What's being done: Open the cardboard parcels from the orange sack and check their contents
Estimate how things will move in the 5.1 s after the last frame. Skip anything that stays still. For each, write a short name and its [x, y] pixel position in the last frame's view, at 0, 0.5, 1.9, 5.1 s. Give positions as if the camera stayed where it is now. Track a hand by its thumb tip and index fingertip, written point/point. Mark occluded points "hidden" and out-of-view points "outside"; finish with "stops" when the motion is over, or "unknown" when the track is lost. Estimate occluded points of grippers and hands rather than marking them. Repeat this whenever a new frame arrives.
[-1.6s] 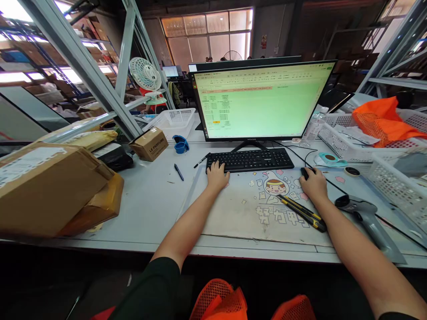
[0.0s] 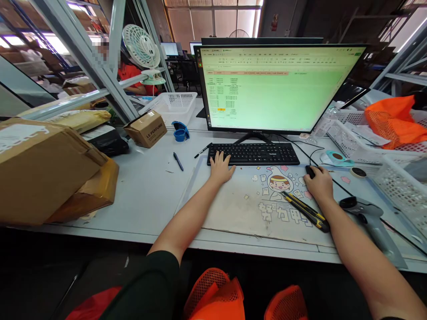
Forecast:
right hand: [307, 174]/[310, 166] [307, 174]/[310, 166] [308, 174]/[310, 165] [291, 175]/[289, 167]

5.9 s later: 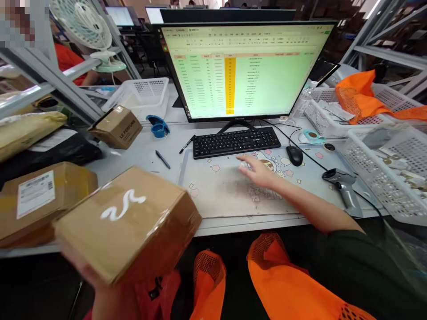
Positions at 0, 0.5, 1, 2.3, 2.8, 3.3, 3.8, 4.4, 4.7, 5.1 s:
large taped cardboard box with white logo: hidden [217, 187] [212, 191] [217, 198] [217, 199] [161, 215] [193, 180] [197, 191] [197, 190] [222, 205]
yellow and black utility knife: [287, 187] [287, 187] [287, 187] [259, 233] [260, 217] [312, 198] [248, 233] [247, 190] [286, 172] [258, 209]
right hand: [240, 168]/[235, 155] [254, 210]/[251, 190] [257, 234]/[256, 201] [262, 244]/[250, 217] [263, 222]/[255, 200] [308, 204]/[307, 187] [253, 241]/[241, 219] [249, 194]/[245, 176] [284, 175]/[279, 162] [267, 216]/[249, 196]

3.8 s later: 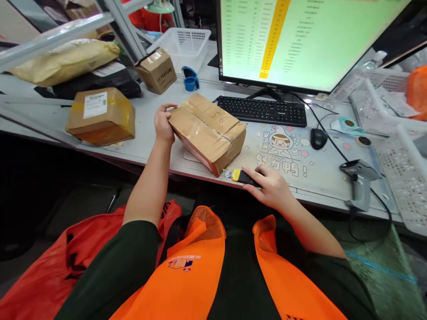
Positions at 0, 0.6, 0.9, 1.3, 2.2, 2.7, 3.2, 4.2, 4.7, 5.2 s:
large taped cardboard box with white logo: [207, 132] [209, 130] [209, 129] [228, 149] [237, 157] [239, 157] [246, 154] [235, 153] [236, 157] [229, 155]
yellow and black utility knife: [243, 177] [254, 146] [298, 140] [258, 145] [256, 156] [270, 157] [338, 147] [315, 155] stops
left hand: [159, 106]/[171, 106] [216, 152]/[219, 149] [189, 150]/[194, 136] [206, 155]/[190, 130] [230, 189]/[219, 172] [229, 190]/[218, 173] [225, 164]/[225, 158] [239, 117]/[233, 119] [249, 125]/[244, 126] [253, 115]/[241, 120]
right hand: [245, 186]/[241, 168] [255, 152]/[256, 137] [295, 143]/[295, 134] [264, 156]/[254, 139] [264, 161]/[261, 153] [278, 167]/[280, 154] [336, 148]/[339, 146] [260, 161]/[254, 142] [252, 172]/[254, 136] [261, 171]/[271, 173]

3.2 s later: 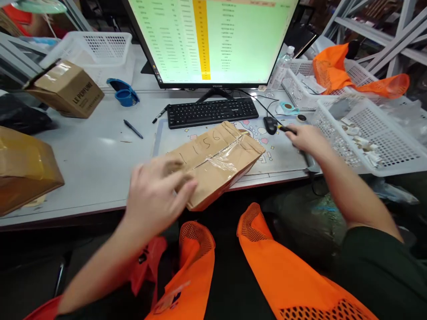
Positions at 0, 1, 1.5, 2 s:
large taped cardboard box with white logo: [213, 162] [202, 164] [205, 167] [197, 169]
yellow and black utility knife: [287, 130] [273, 142] stops
left hand: [195, 179]/[194, 172] [195, 125]/[190, 128] [208, 132]/[203, 133] [208, 121]/[199, 127]
right hand: [285, 131]/[287, 128] [229, 164]/[218, 146] [225, 176]/[216, 140] [233, 173]/[243, 171]

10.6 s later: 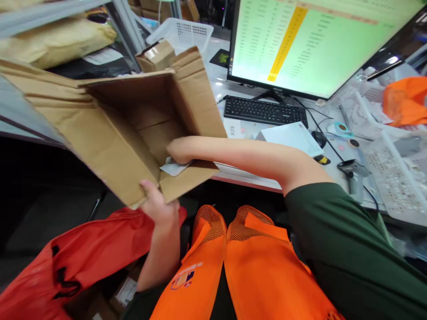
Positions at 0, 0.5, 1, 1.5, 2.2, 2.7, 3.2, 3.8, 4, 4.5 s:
large taped cardboard box with white logo: [133, 124] [135, 102] [138, 106] stops
pale blue product box with flap and black lettering: [290, 140] [290, 140] [308, 143] [336, 132] [314, 120] [238, 135] [241, 130] [248, 122] [249, 127] [266, 146]
printed paper slip: [175, 166] [254, 155] [332, 145] [318, 179] [306, 167] [275, 118] [282, 101] [250, 134] [251, 140] hidden
left hand: [140, 175]/[129, 165] [86, 111]/[105, 120] [280, 171]/[267, 135] [253, 130]/[256, 132] [265, 134]/[251, 119] [218, 160]/[199, 152] unknown

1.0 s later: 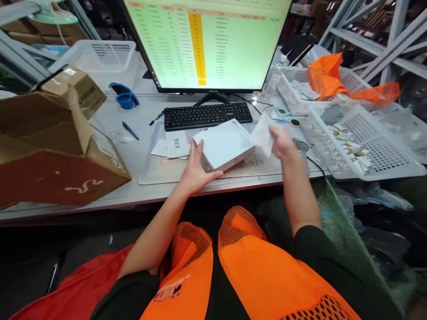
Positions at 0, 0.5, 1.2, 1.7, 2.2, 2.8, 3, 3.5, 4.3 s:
pale blue product box with flap and black lettering: [225, 144] [226, 132] [186, 130] [132, 162] [118, 160] [92, 156] [105, 159] [113, 180] [122, 165]
printed paper slip: [264, 134] [241, 177] [224, 169] [219, 120] [213, 104] [148, 156] [155, 161] hidden hidden
left hand: [223, 175]/[203, 141] [176, 144]/[191, 142] [171, 149]/[155, 137] [142, 188]/[113, 188] unknown
right hand: [267, 119]/[262, 123] [255, 165]/[245, 169] [229, 158]/[221, 159] [218, 113]/[217, 114] [215, 97]/[216, 104] [181, 152]/[156, 149] [169, 147]/[145, 150] [174, 180]/[157, 186] [171, 177]/[174, 174]

